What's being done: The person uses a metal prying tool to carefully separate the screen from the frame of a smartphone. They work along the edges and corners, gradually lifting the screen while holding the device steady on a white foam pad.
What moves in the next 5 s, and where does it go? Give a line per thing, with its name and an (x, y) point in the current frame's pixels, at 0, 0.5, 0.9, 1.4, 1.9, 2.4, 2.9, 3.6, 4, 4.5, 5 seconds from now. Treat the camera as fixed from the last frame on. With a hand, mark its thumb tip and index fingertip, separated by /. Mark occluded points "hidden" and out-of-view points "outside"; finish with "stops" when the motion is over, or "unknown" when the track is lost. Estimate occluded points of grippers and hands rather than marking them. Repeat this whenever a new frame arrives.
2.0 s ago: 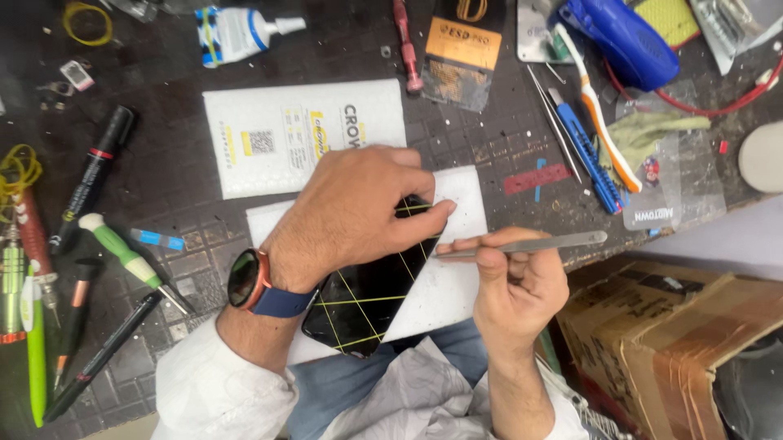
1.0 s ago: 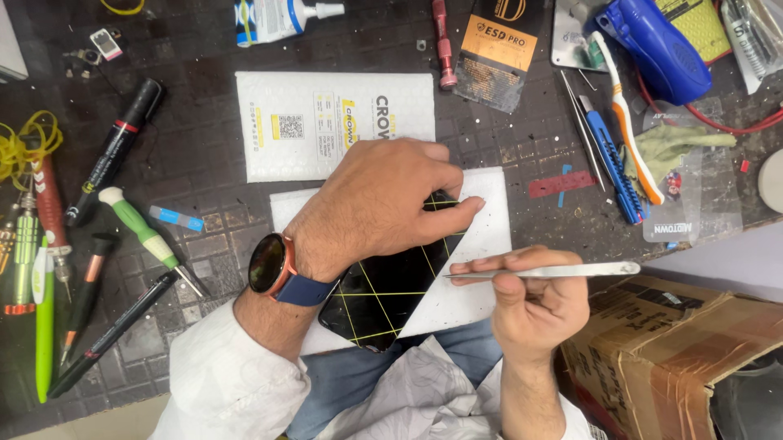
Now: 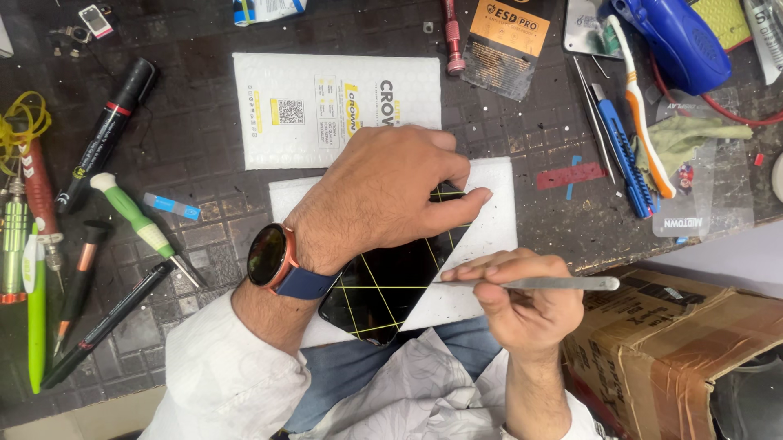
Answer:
silver metal tweezers: (527, 284) (531, 294) (530, 296) (529, 287) (516, 323) (519, 304) (525, 309) (525, 315) (525, 312) (522, 308) (520, 308)
left hand: (483, 202)/(442, 196) (485, 201)/(443, 195) (485, 199)/(442, 194) (485, 202)/(442, 196) (483, 254)/(445, 249) (479, 216)/(437, 211) (479, 207)/(438, 201) (478, 209)/(435, 205) (478, 208)/(436, 201) stops
right hand: (486, 282)/(499, 268) (486, 290)/(497, 275) (481, 293)/(493, 278) (483, 288)/(495, 273) (474, 326)/(490, 310) (460, 298)/(486, 286) (463, 298)/(490, 286) (466, 301)/(490, 292) (467, 301)/(490, 290) (464, 299)/(488, 285) (460, 298)/(484, 284)

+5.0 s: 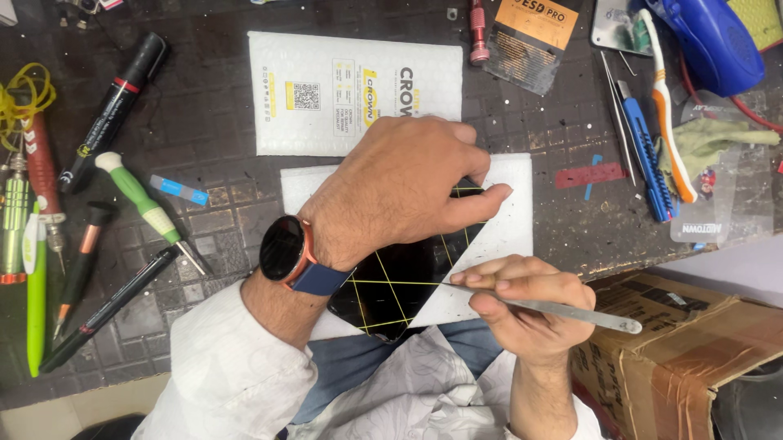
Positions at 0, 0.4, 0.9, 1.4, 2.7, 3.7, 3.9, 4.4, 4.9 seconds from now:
silver metal tweezers: (542, 307) (546, 305) (546, 304) (552, 300) (609, 298) (495, 289) (493, 286) (501, 290) (475, 310)
right hand: (479, 293)/(504, 281) (483, 297)/(510, 281) (480, 291)/(506, 280) (486, 287)/(513, 274) (577, 290)/(556, 270) (454, 282)/(464, 273) (455, 277)/(466, 269) (459, 280)/(470, 267) (448, 284)/(446, 275)

